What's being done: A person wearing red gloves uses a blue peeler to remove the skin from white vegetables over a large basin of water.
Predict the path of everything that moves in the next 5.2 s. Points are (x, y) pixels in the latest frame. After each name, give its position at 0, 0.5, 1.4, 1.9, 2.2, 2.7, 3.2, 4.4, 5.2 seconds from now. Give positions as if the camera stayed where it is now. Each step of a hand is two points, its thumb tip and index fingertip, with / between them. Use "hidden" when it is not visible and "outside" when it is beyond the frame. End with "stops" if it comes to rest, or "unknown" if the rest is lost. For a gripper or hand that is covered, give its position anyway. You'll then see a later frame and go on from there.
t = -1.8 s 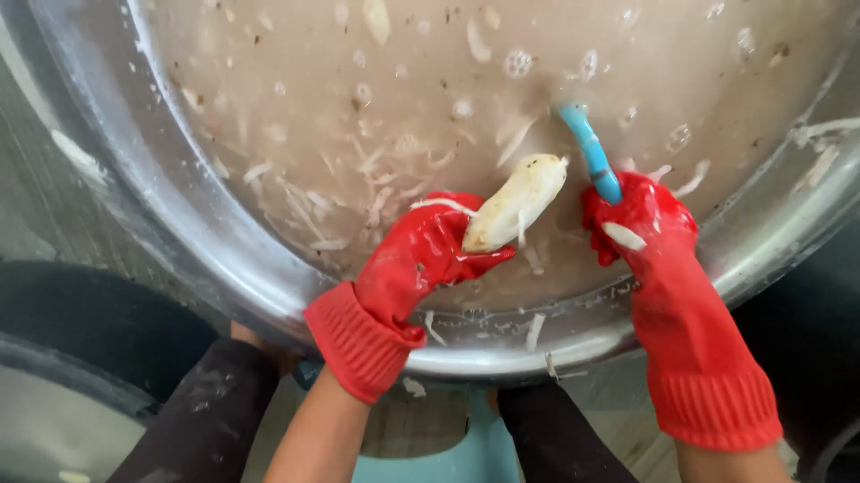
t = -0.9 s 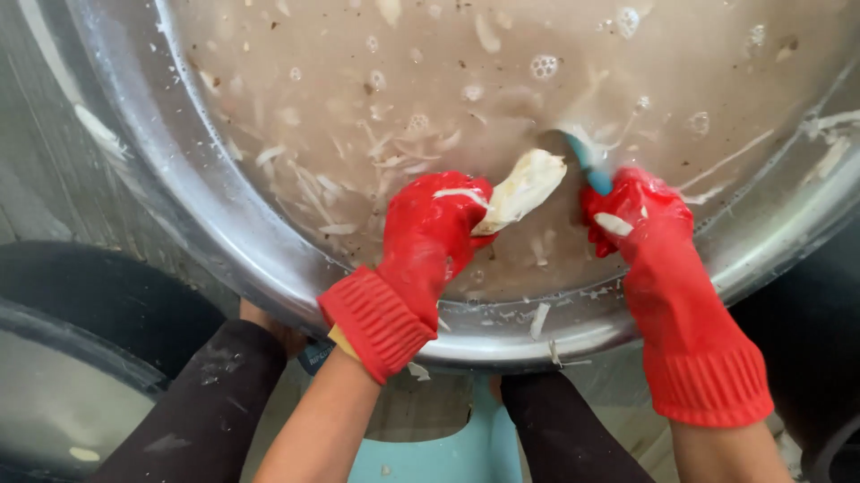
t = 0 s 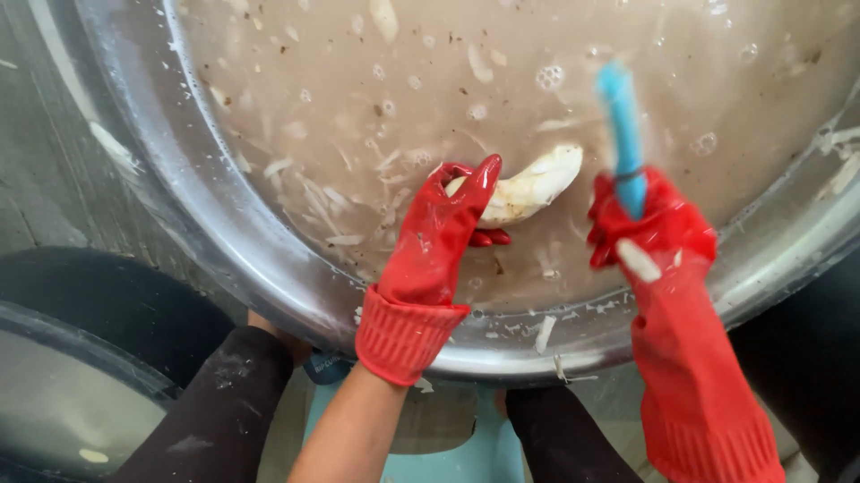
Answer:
curved white root vegetable: (521, 192) (519, 183) (522, 183) (512, 187) (514, 189) (512, 195) (531, 189) (539, 173) (516, 190)
blue peeler: (626, 152) (546, 187) (557, 171) (592, 148) (572, 161) (596, 152) (527, 216) (583, 166) (628, 165)
left hand: (496, 162)/(484, 191) (502, 160)/(499, 175) (522, 197)/(492, 183) (489, 177)/(477, 191) (491, 169)/(478, 182) (485, 176)/(479, 191) (527, 219)/(498, 181) (527, 213)/(512, 171) (514, 173)/(496, 118)
right hand: (599, 222)/(597, 190) (547, 238)/(535, 245) (556, 238)/(563, 237) (596, 205)/(588, 214) (574, 233)/(559, 231) (596, 221)/(587, 219) (575, 246)/(570, 231) (605, 240)/(575, 235) (585, 177)/(558, 181)

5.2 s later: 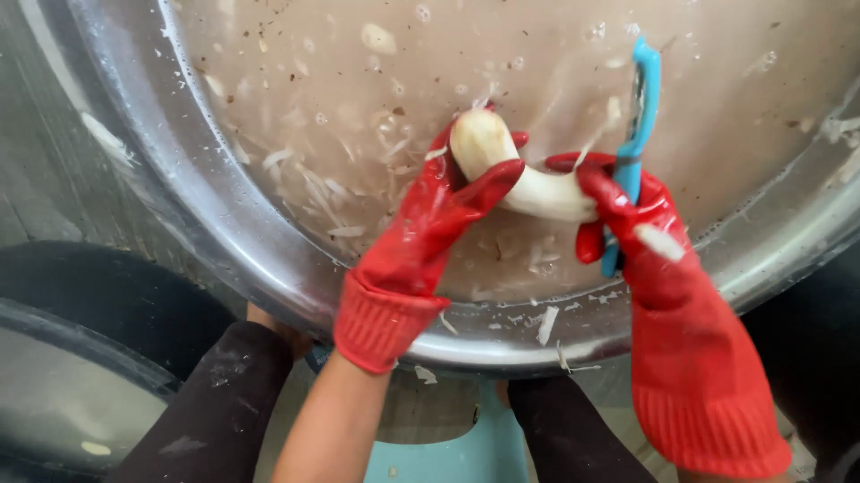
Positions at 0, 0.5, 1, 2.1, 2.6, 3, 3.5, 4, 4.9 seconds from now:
curved white root vegetable: (517, 184) (499, 187) (512, 200) (517, 216) (501, 232) (477, 275) (487, 312) (552, 404) (674, 319)
blue peeler: (630, 157) (566, 132) (542, 166) (589, 154) (582, 179) (543, 250) (585, 232) (613, 227) (616, 231)
left hand: (516, 168)/(496, 110) (487, 146)/(531, 212) (523, 208)/(542, 244) (547, 230)/(518, 195) (541, 278)/(488, 199) (519, 363)/(460, 240) (574, 359)/(547, 285) outside/(625, 348) (807, 456)/(712, 250)
right hand: (587, 170)/(559, 174) (581, 195)/(580, 193) (575, 238)/(569, 228) (581, 208)/(582, 204) (578, 255)/(573, 272) (535, 321)/(559, 302) (558, 281)/(564, 291) (605, 365)/(567, 335) (620, 371)/(573, 338)

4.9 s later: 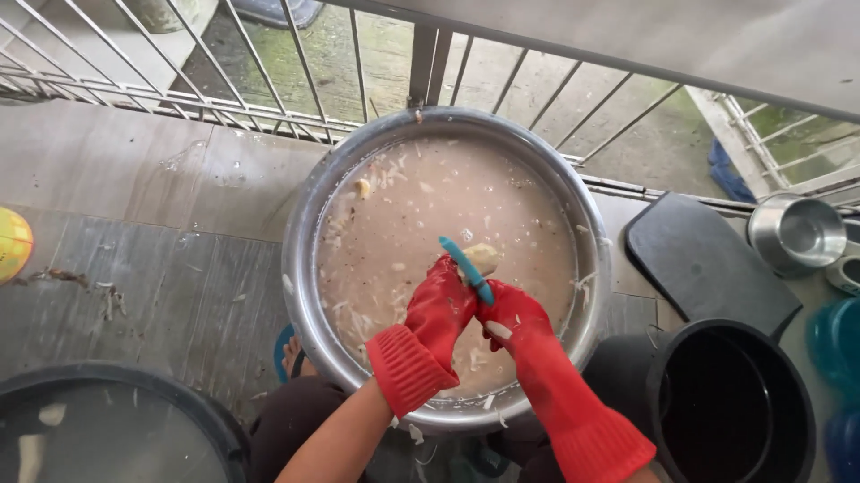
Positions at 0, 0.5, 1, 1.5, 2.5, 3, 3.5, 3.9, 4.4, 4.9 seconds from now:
curved white root vegetable: (473, 267) (448, 266) (443, 271) (435, 266) (456, 260) (454, 254) (462, 253) (456, 258) (469, 252) (452, 253)
blue peeler: (470, 272) (446, 273) (483, 283) (451, 272) (483, 253) (479, 252) (493, 240) (475, 254) (525, 245) (498, 240)
left hand: (494, 277)/(482, 261) (464, 277)/(435, 259) (455, 283)/(428, 263) (443, 278)/(413, 254) (454, 279)/(427, 246) (460, 273)/(439, 245) (455, 275)/(441, 245) (451, 275)/(436, 243) (482, 263)/(458, 235) (482, 263)/(447, 249)
right hand: (485, 319)/(473, 322) (454, 318)/(450, 308) (463, 292)/(466, 306) (454, 303)/(456, 312) (483, 283)/(480, 290) (471, 276)/(471, 296) (485, 268)/(486, 287) (474, 283)/(474, 299) (506, 235)/(487, 240) (489, 275)/(486, 244)

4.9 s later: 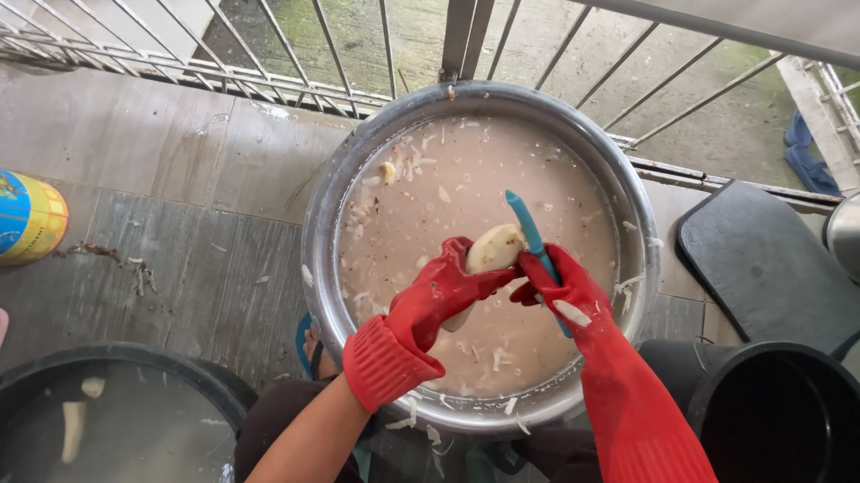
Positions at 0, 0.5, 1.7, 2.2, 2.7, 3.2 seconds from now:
blue peeler: (536, 250) (518, 253) (496, 260) (526, 242) (550, 253) (532, 238)
left hand: (517, 280)/(477, 255) (492, 274)/(467, 248) (471, 282)/(460, 248) (498, 267)/(464, 239) (521, 283)/(484, 240) (498, 278)/(485, 281)
right hand: (523, 292)/(522, 251) (514, 299)/(511, 282) (494, 296)/(491, 301) (519, 275)/(512, 278) (539, 267)/(532, 267) (531, 283)/(526, 290)

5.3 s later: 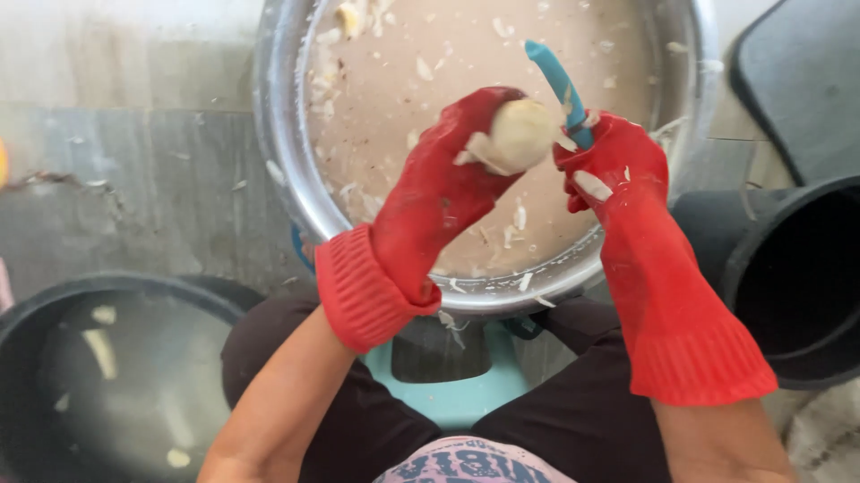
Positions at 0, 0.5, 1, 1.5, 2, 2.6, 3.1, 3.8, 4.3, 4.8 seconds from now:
curved white root vegetable: (516, 142) (549, 148) (531, 123) (515, 139) (499, 170) (490, 158) (485, 155) (500, 149) (498, 153) (489, 157)
blue peeler: (568, 101) (554, 75) (567, 84) (575, 97) (590, 85) (530, 108) (550, 91) (582, 77) (561, 83) (512, 135)
left hand: (515, 165)/(518, 101) (552, 175)/(544, 93) (562, 139)/(527, 83) (542, 151)/(510, 131) (541, 108)/(542, 109) (480, 103)/(520, 123) (477, 75)/(524, 113) (521, 85)/(552, 119) (517, 83)/(541, 118) (479, 91)/(522, 135)
right hand: (580, 167)/(559, 154) (565, 144)/(564, 146) (582, 164)/(557, 137) (600, 146)/(565, 133) (609, 160)/(571, 161) (572, 159)/(548, 138) (571, 129)/(546, 120) (594, 134)/(566, 146) (572, 145)/(541, 134) (557, 183)/(527, 173)

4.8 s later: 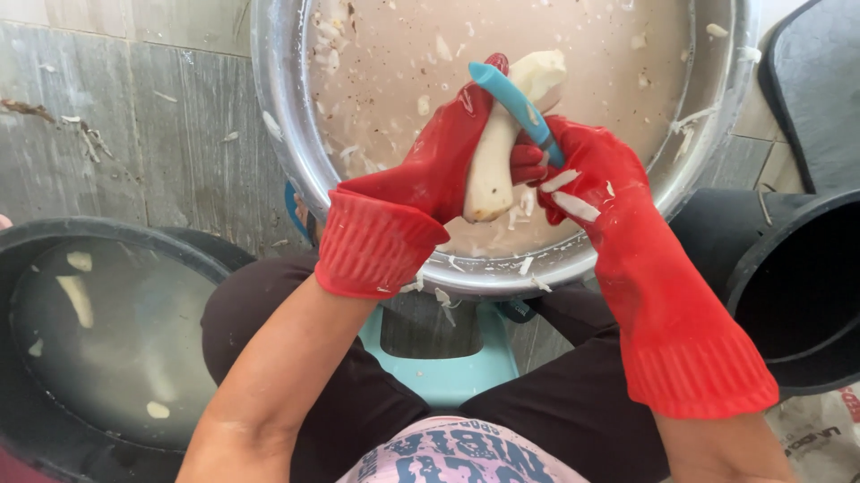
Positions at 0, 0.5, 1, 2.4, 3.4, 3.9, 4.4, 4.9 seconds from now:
curved white root vegetable: (499, 137) (497, 127) (490, 115) (517, 120) (540, 108) (516, 140) (506, 120) (508, 147)
blue peeler: (525, 114) (573, 64) (527, 101) (601, 77) (601, 74) (612, 62) (530, 130) (608, 76)
left hand: (497, 61)/(536, 116) (500, 52)/(538, 87) (490, 42)/(496, 72) (557, 128)/(537, 67) (574, 126)/(550, 53) (533, 120)/(556, 136) (505, 90)/(552, 153) (510, 95)/(549, 184)
right hand: (569, 171)/(538, 157) (588, 103)/(566, 107) (559, 116)/(540, 145) (569, 116)/(564, 143) (581, 132)/(572, 151) (578, 106)/(588, 126) (562, 127)/(551, 157) (582, 117)/(581, 134)

